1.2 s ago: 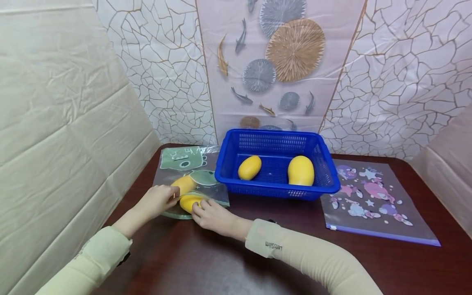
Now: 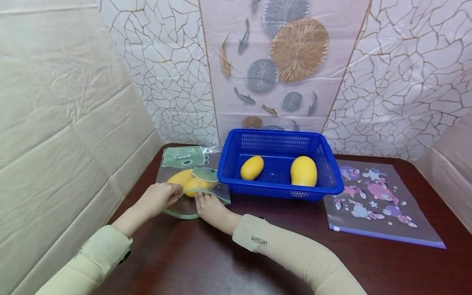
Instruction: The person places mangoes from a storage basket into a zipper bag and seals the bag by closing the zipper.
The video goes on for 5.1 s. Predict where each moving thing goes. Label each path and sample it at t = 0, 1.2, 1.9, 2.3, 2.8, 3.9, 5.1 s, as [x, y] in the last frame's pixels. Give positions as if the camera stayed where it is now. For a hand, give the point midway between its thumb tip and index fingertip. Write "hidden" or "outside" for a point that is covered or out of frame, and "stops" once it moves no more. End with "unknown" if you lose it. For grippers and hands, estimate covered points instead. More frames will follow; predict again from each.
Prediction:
yellow mango: [198, 187] [204, 193] [205, 189] [207, 193] [207, 193] [207, 193] [210, 188]
left hand: [184, 196] [185, 205] [185, 207] [184, 207] [171, 201] [154, 210] [162, 194]
right hand: [202, 199] [207, 213] [207, 209] [197, 218] [204, 221] [220, 204] [179, 192]

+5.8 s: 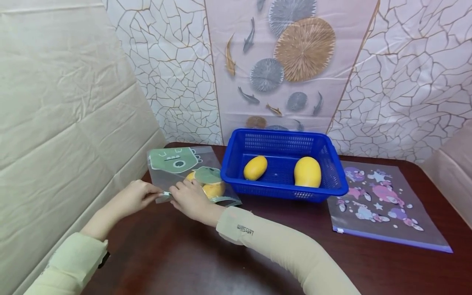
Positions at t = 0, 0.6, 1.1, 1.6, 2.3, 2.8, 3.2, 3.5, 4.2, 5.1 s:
clear zipper bag with green bears: [189, 173] [183, 176] [168, 182] [165, 169] [187, 199] [184, 204] [174, 189] [169, 183] [170, 184] [170, 213]
yellow mango: [212, 189] [190, 188] [184, 195] [186, 188] [195, 207] [192, 211] [191, 204] [186, 199] [186, 196] [181, 208]
small yellow mango: [192, 177] [178, 180] [166, 184] [166, 192] [167, 198] [164, 202] [165, 198] [161, 195] [159, 194] [187, 173]
left hand: [168, 196] [157, 187] [127, 169] [118, 141] [163, 167] [161, 175] [140, 162] [128, 160] [131, 165] [155, 212]
right hand: [179, 197] [208, 185] [197, 166] [193, 136] [174, 170] [172, 175] [196, 177] [208, 179] [227, 189] [234, 233]

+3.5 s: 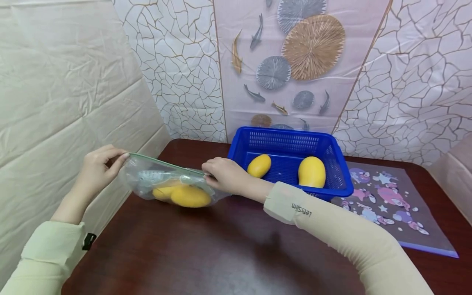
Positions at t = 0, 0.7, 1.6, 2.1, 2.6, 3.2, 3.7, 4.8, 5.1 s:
clear zipper bag with green bears: [173, 180] [174, 181] [174, 210] [177, 223] [180, 208] [188, 189] [185, 184] [181, 185] [181, 185]
yellow mango: [190, 196] [190, 194] [185, 205] hidden hidden hidden hidden hidden hidden
small yellow mango: [165, 192] [163, 190] [190, 170] stops
left hand: [134, 156] [136, 161] [159, 209] [195, 199] [204, 193] [205, 182] [206, 177] [326, 231] [353, 241]
right hand: [213, 176] [231, 187] [237, 231] [239, 243] [240, 240] [252, 219] [307, 197] [387, 229] [385, 237]

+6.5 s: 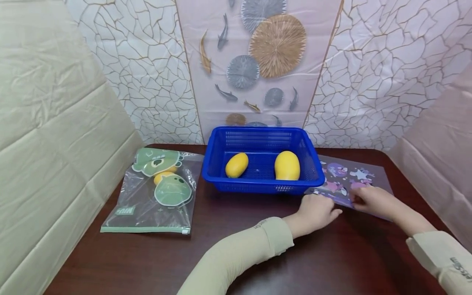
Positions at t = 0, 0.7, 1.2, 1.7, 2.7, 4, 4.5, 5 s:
clear zipper bag with purple cartoons: [353, 185] [354, 187] [359, 191] stops
left hand: [337, 211] [341, 203] [340, 215] [340, 212] [339, 224] [335, 225] [329, 222] [309, 204]
right hand: [357, 202] [355, 198] [366, 185] [369, 187] [370, 184] [356, 205] [350, 196] [327, 187]

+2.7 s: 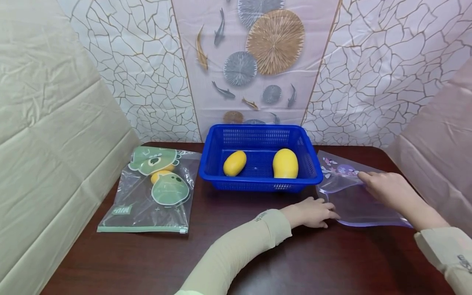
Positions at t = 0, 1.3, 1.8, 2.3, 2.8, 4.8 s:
left hand: [337, 222] [333, 223] [327, 220] [307, 202] [276, 169] [228, 156]
right hand: [368, 182] [354, 203] [348, 194] [326, 185] [310, 181] [238, 162]

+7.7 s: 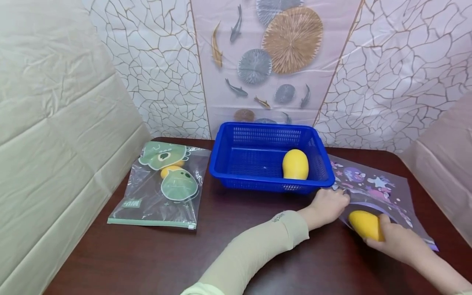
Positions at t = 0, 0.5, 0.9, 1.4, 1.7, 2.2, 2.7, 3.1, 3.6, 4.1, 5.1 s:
yellow mango: hidden [368, 223] [367, 224] [360, 201] [358, 193] [361, 195] [357, 194] stops
left hand: [345, 203] [347, 205] [346, 206] [344, 203] [345, 201] [345, 200] [341, 203] [343, 206] [324, 191] [247, 148] [233, 147]

